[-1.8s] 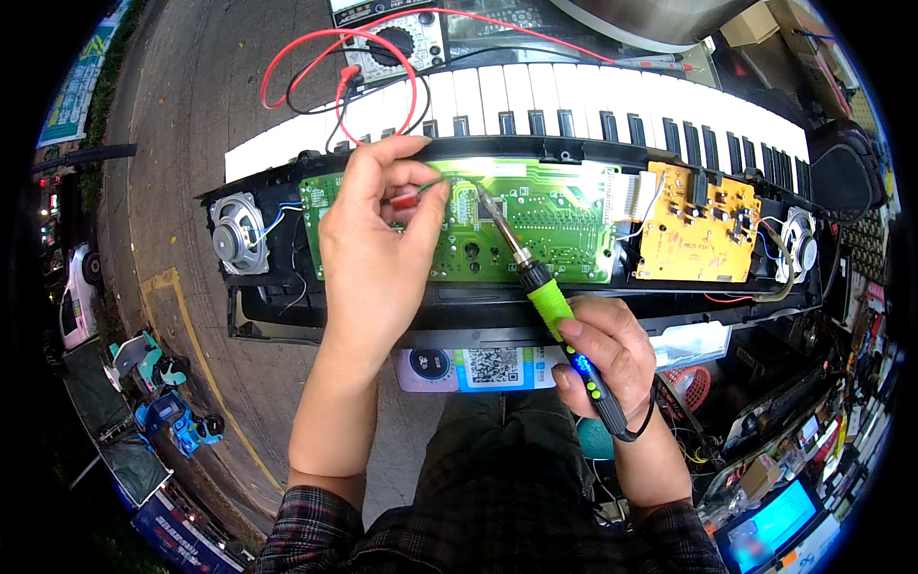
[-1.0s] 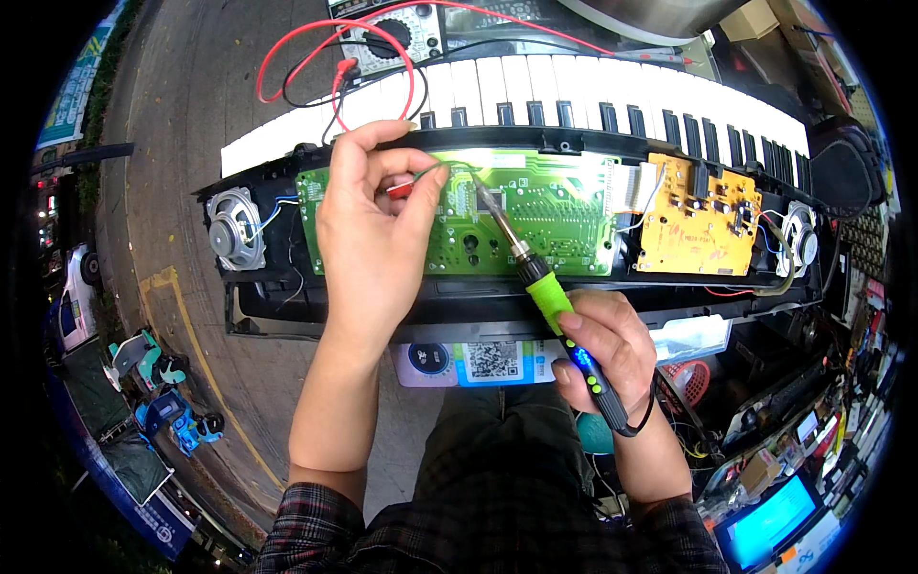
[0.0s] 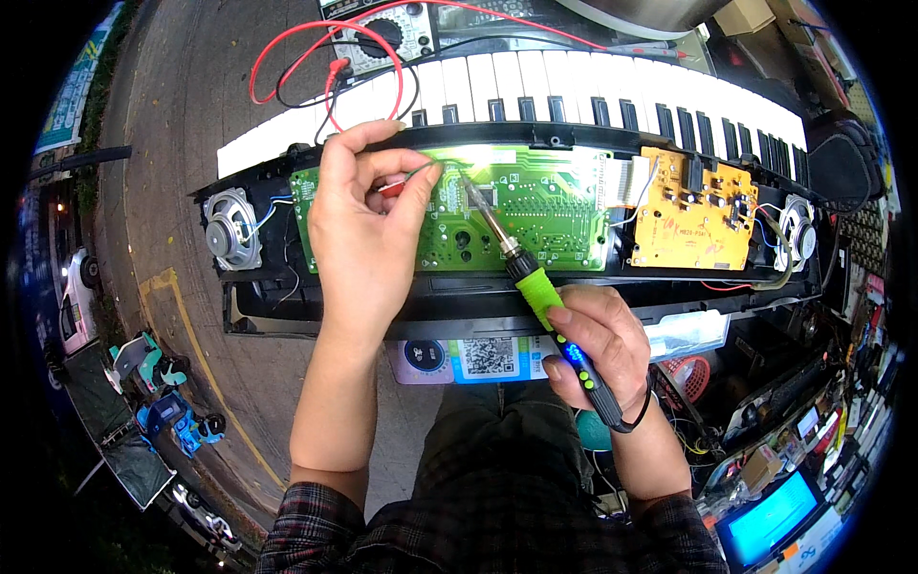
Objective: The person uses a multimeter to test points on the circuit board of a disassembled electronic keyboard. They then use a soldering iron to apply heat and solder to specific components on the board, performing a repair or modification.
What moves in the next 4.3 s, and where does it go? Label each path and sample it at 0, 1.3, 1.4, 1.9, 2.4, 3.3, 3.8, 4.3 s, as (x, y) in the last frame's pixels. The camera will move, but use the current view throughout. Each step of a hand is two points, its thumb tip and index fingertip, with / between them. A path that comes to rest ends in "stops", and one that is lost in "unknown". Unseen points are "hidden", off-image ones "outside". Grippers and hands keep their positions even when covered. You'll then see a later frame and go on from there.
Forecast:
green and black soldering iron: (536, 290) (516, 270) (515, 270) (515, 271) (515, 270) (540, 325) (535, 369) (537, 381)
left hand: (432, 172)/(394, 129) (433, 167)/(397, 140) (432, 167)/(396, 139) (432, 167)/(397, 134) (433, 167)/(398, 135) (433, 167)/(399, 127) (398, 191)/(359, 141) (411, 189)/(398, 165)
right hand: (534, 357)/(548, 311) (516, 341)/(527, 297) (516, 341)/(525, 297) (516, 341)/(524, 298) (517, 340)/(524, 298) (536, 390)/(552, 348) (532, 425)/(544, 386) (534, 436)/(546, 399)

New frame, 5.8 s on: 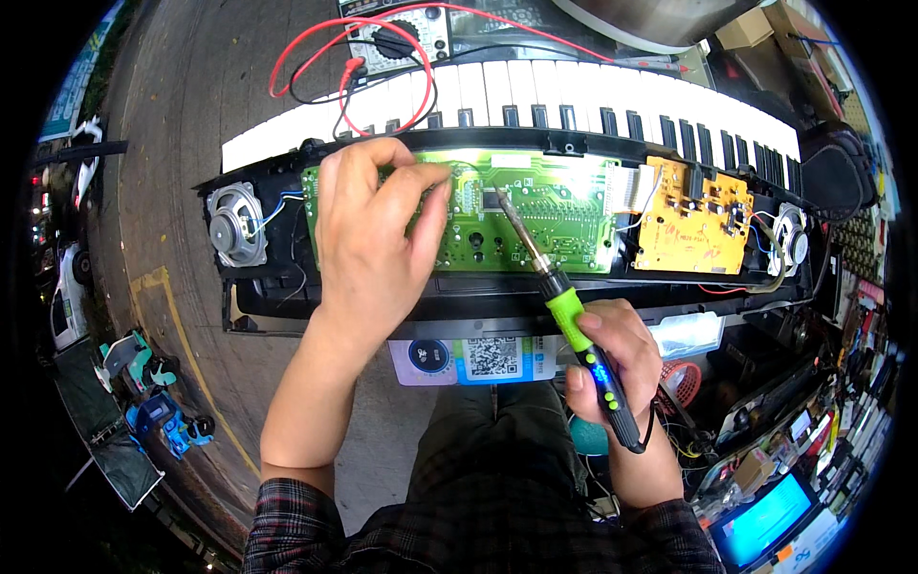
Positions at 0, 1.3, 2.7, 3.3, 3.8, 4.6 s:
green and black soldering iron: (565, 307) (524, 281) hidden (525, 282) (530, 280) (535, 281)
right hand: (555, 363)/(577, 319) (524, 333)/(533, 293) unknown

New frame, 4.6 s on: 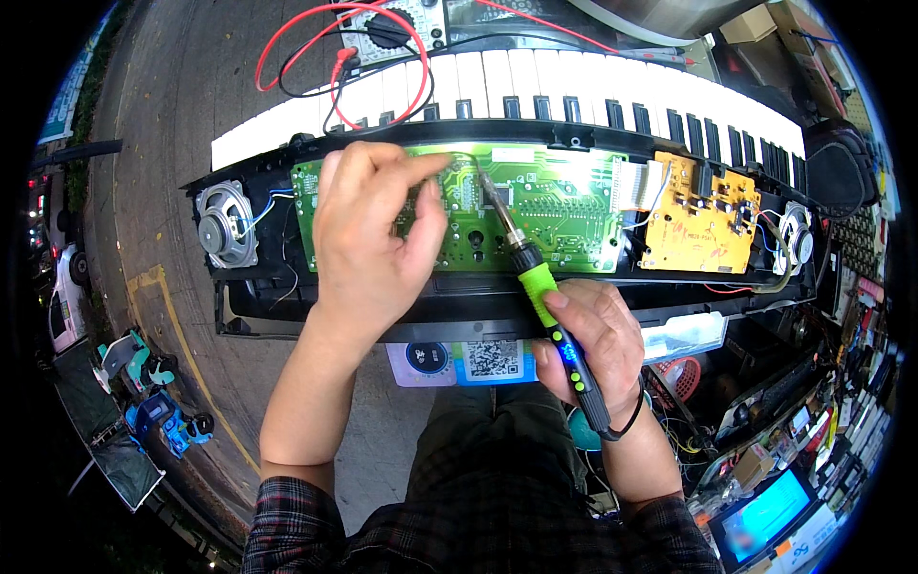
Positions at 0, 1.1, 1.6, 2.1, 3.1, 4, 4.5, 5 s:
green and black soldering iron: (538, 281) (552, 279) (550, 277) (552, 278) (556, 277) (604, 154) (575, 157) (585, 146)
small red component with thin wires: hidden hidden hidden (399, 173) (433, 201) hidden hidden (437, 201)
left hand: (426, 191)/(439, 163) (442, 171)/(447, 158) (442, 167)/(446, 152) (426, 162)/(427, 143) (421, 185)/(420, 171) (483, 226)/(490, 204) (477, 238)/(473, 215) (418, 191)/(422, 171)
right hand: (531, 336)/(547, 295) (543, 334)/(568, 293) (542, 333)/(565, 292) (544, 333)/(567, 292) (545, 336)/(572, 291) (523, 239)/(549, 197) (513, 238)/(519, 199) (512, 230)/(530, 185)

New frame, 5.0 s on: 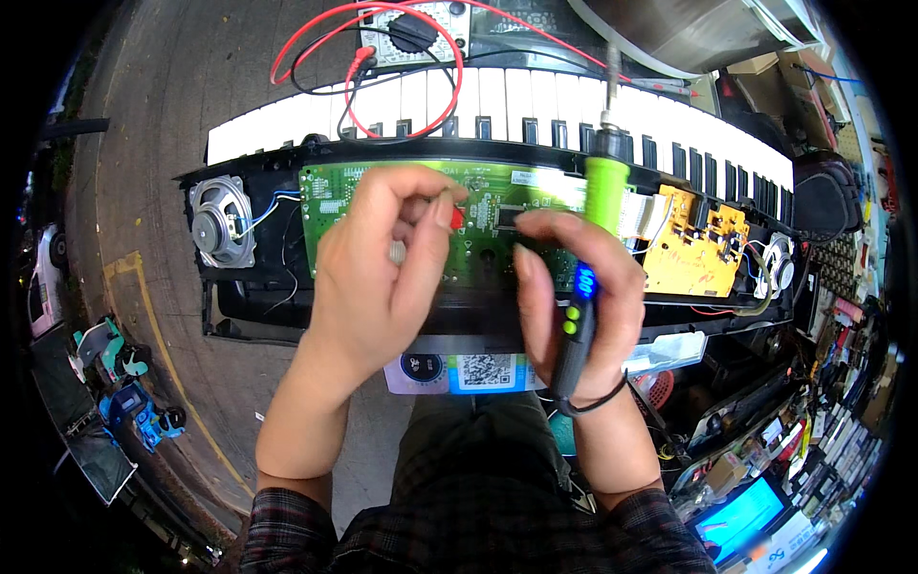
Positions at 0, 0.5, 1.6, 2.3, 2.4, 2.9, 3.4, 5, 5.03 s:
green and black soldering iron: (607, 182) (627, 250) (624, 299) (600, 300) (592, 298) (581, 296) (572, 294) (585, 267) (585, 267)
small red component with thin wires: (456, 220) (451, 222) (420, 203) (428, 210) (429, 211) (434, 216) (436, 213) hidden hidden
left hand: (438, 208)/(443, 187) (439, 214)/(444, 192) (441, 186)/(438, 165) (440, 185)/(427, 180) (442, 193)/(428, 184) (442, 183)/(434, 178) (440, 182)/(430, 175) (492, 238)/(496, 218) (492, 240)/(496, 219)
right hand: (526, 253)/(556, 216) (556, 306)/(579, 279) (563, 355)/(593, 334) (551, 377)/(560, 338) (547, 375)/(552, 337) (536, 382)/(576, 325) (531, 380)/(571, 322) (553, 360)/(577, 285) (555, 360)/(579, 284)

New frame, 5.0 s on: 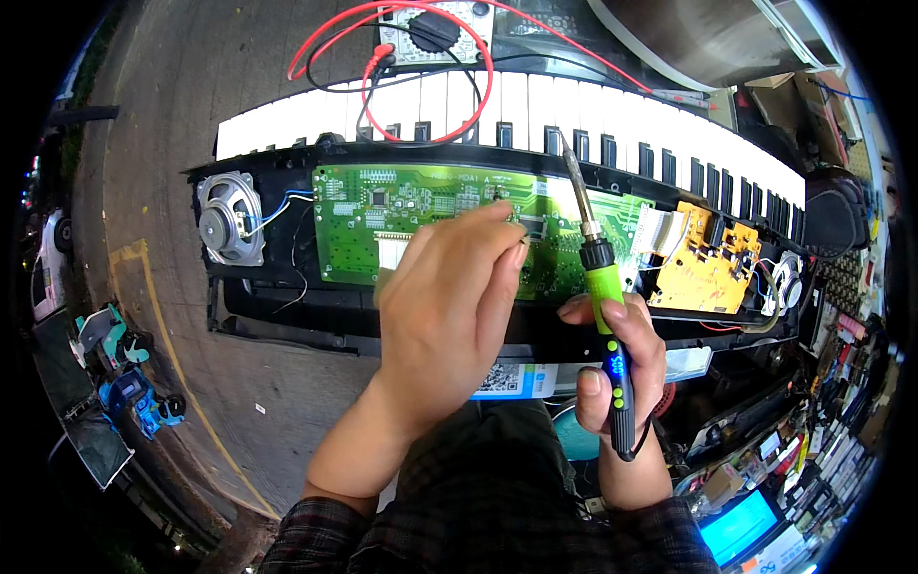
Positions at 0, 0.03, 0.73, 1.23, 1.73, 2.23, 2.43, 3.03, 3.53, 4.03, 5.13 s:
green and black soldering iron: (602, 283) (602, 282) (606, 286) (598, 287) (602, 293) (595, 285) (596, 286) (593, 286) (602, 293) (589, 302) (599, 297)
small red component with thin wires: hidden hidden hidden (471, 230) (487, 233) (488, 234) (488, 234) (503, 235) (491, 233) (479, 232) (508, 236)
left hand: (510, 249)/(516, 230) (511, 251)/(516, 231) (519, 254)/(528, 234) (464, 192)/(462, 197) (477, 217)/(470, 209) (474, 213)/(463, 212) (467, 210)/(457, 209) (478, 214)/(473, 213) (485, 186)/(474, 182) (463, 204)/(454, 202) (494, 236)/(487, 223)
right hand: (566, 374)/(594, 300) (567, 374)/(596, 299) (578, 397)/(612, 299) (571, 388)/(596, 300) (567, 389)/(594, 312) (562, 370)/(587, 302) (562, 369)/(588, 302) (560, 373)/(588, 305) (573, 392)/(598, 309) (561, 398)/(582, 320) (600, 391)/(614, 301)

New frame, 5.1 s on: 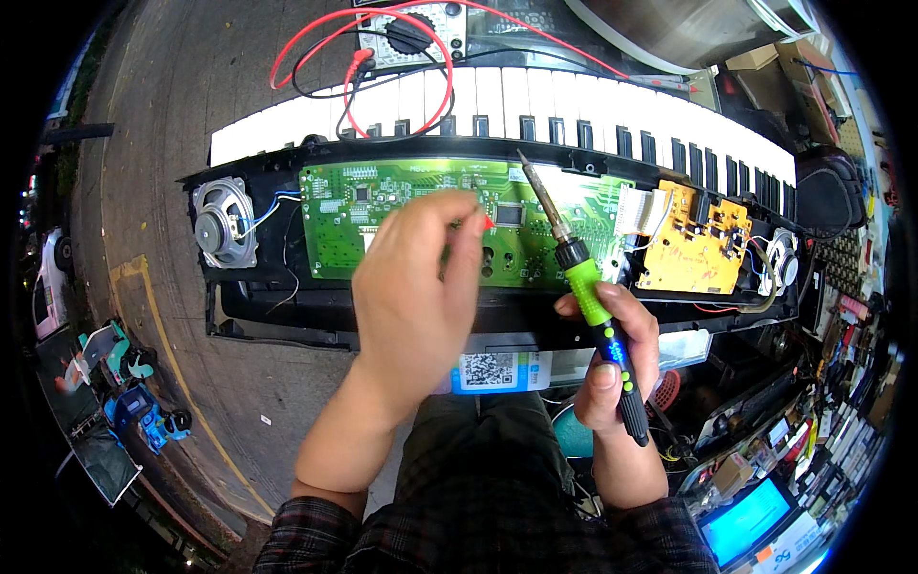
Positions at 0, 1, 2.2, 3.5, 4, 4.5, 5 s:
green and black soldering iron: (582, 278) (573, 288) (551, 289) (536, 289) stops
small red component with thin wires: (488, 222) (455, 220) stops
left hand: (475, 223)/(466, 211) (430, 188)/(417, 184) (441, 183)/(421, 181) stops
right hand: (590, 373)/(600, 282) (563, 378)/(582, 298) (546, 356)/(570, 302) (541, 347)/(552, 297) stops

